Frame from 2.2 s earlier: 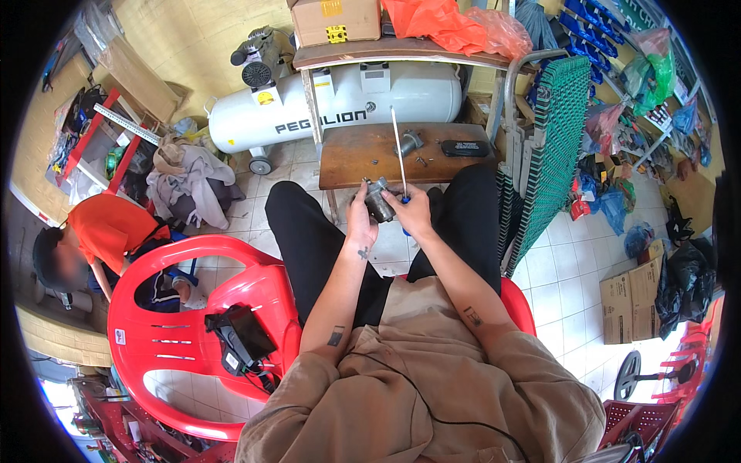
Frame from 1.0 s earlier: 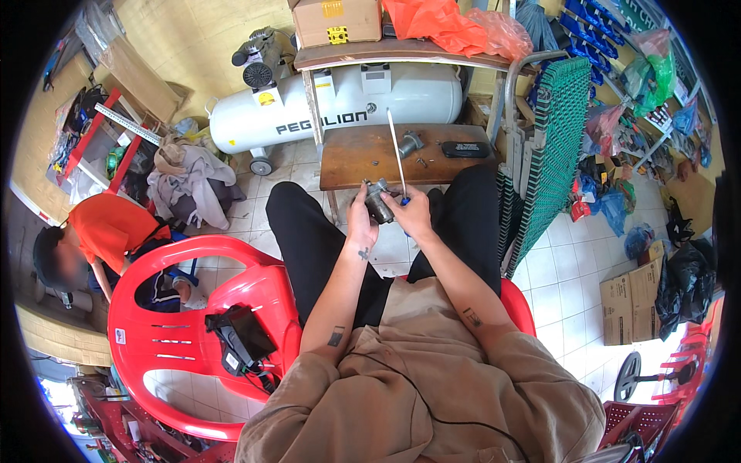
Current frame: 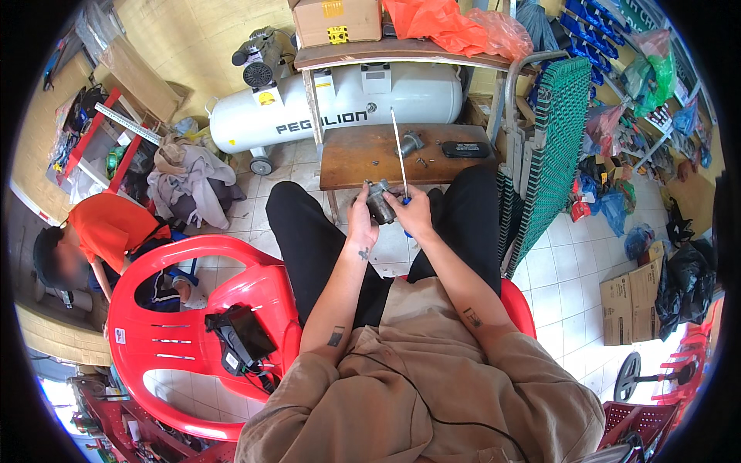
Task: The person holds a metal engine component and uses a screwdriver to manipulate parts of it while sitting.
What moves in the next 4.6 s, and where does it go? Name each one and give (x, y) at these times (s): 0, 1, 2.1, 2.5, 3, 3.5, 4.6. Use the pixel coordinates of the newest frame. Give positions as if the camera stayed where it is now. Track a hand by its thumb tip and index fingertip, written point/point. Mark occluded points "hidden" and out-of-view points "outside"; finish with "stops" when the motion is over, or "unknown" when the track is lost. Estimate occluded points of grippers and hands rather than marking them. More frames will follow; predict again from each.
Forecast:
dark metal starter motor: (380, 203) (382, 203) (349, 194) (329, 192) stops
long blue-handled screwdriver: (404, 179) (407, 180) (404, 192) (395, 205) stops
left hand: (364, 184)/(374, 185) (367, 181)/(375, 184) (323, 181)/(337, 178) (306, 180)/(319, 175) (308, 178)/(319, 174) (309, 178)/(320, 177) (309, 176)/(313, 177)
right hand: (387, 194)/(392, 192) (387, 192)/(392, 191) (406, 196)/(411, 203) (399, 211)/(402, 210) (396, 211)/(399, 210) stops

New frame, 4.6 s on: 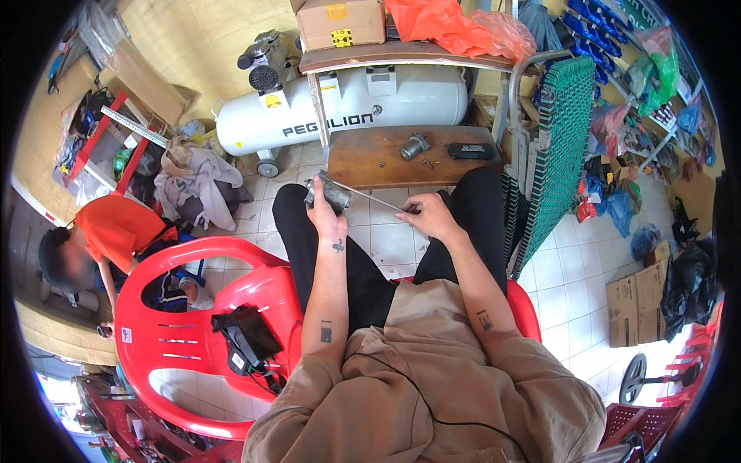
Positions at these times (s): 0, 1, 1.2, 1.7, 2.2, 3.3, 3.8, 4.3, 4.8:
left hand: (315, 178)/(319, 178) (322, 178)/(326, 179) (323, 178)/(327, 178) (325, 177)/(329, 177) stops

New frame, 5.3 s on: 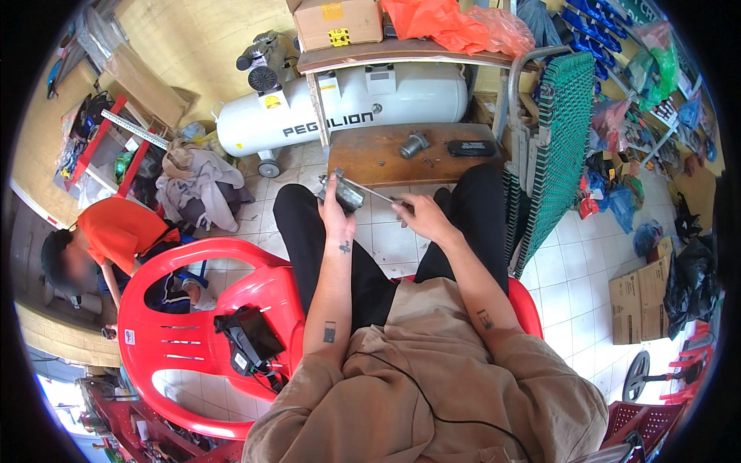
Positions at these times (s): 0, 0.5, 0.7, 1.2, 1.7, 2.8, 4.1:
dark metal starter motor: (345, 193) (345, 193) (345, 194) (348, 194) (347, 195) (380, 206) (374, 201)
long blue-handled screwdriver: (403, 207) (404, 207) (403, 207) (405, 208) (402, 177) (395, 160) (399, 182)
left hand: (330, 178)/(334, 176) (329, 177)/(335, 175) (330, 177)/(336, 175) (332, 177)/(339, 175) (322, 183)/(334, 180) (348, 201)/(384, 191) (360, 178)/(372, 182)
right hand: (394, 208)/(399, 207) (394, 206)/(397, 207) (393, 206)/(396, 204) (394, 208)/(397, 206) (397, 191)/(408, 190) (386, 163)/(395, 162) (382, 195)/(385, 190)

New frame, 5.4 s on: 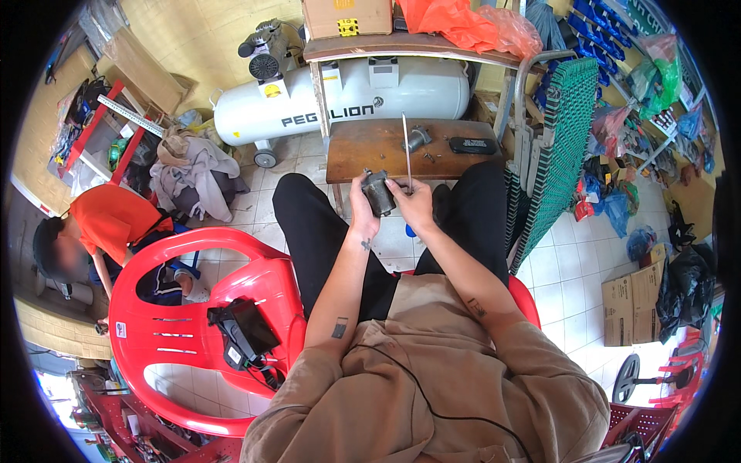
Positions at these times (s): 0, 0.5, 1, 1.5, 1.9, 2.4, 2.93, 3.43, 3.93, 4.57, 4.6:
dark metal starter motor: (377, 193) (375, 192) (376, 193) (377, 193) (374, 192) (376, 193) (376, 193) (352, 188) (337, 186) stops
long blue-handled screwdriver: (409, 177) (410, 176) (406, 177) (408, 176) (405, 177) (406, 178) (405, 178) (408, 182) (400, 195) stops
left hand: (360, 174)/(379, 175) (360, 174)/(379, 174) (357, 174)/(378, 174) (357, 174)/(378, 173) (355, 175)/(376, 173) (354, 176)/(377, 173) (355, 176)/(378, 173) (331, 173)/(347, 169) (312, 172)/(327, 169) stops
right hand: (389, 183)/(391, 184) (387, 183)/(390, 182) (387, 184)/(389, 184) (388, 183)/(391, 183) (388, 183)/(391, 181) (388, 183)/(392, 182) (388, 182)/(392, 183) (402, 184)/(404, 187) (396, 196)/(399, 194) stops

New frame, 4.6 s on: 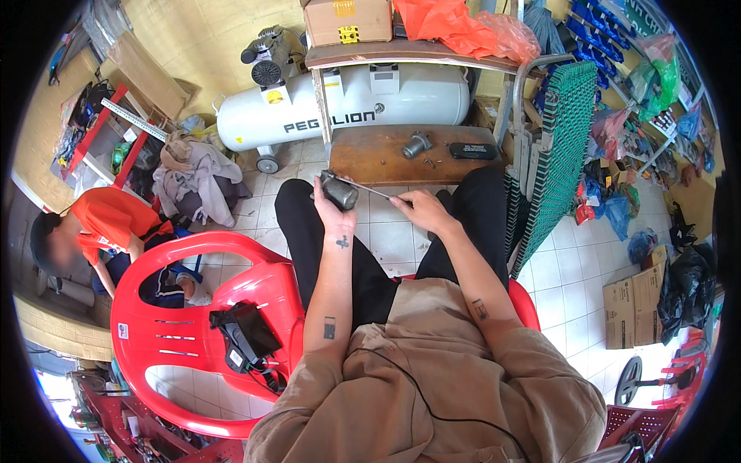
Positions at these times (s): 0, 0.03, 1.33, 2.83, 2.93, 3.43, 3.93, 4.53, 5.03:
long blue-handled screwdriver: (398, 200) (398, 200) (394, 204) (396, 208) (397, 206) (395, 217) stops
right hand: (392, 201)/(397, 200) (392, 201)/(397, 200) (390, 208)/(394, 204) (389, 210)/(391, 199) (390, 207)/(390, 198) (381, 219)/(385, 207) stops

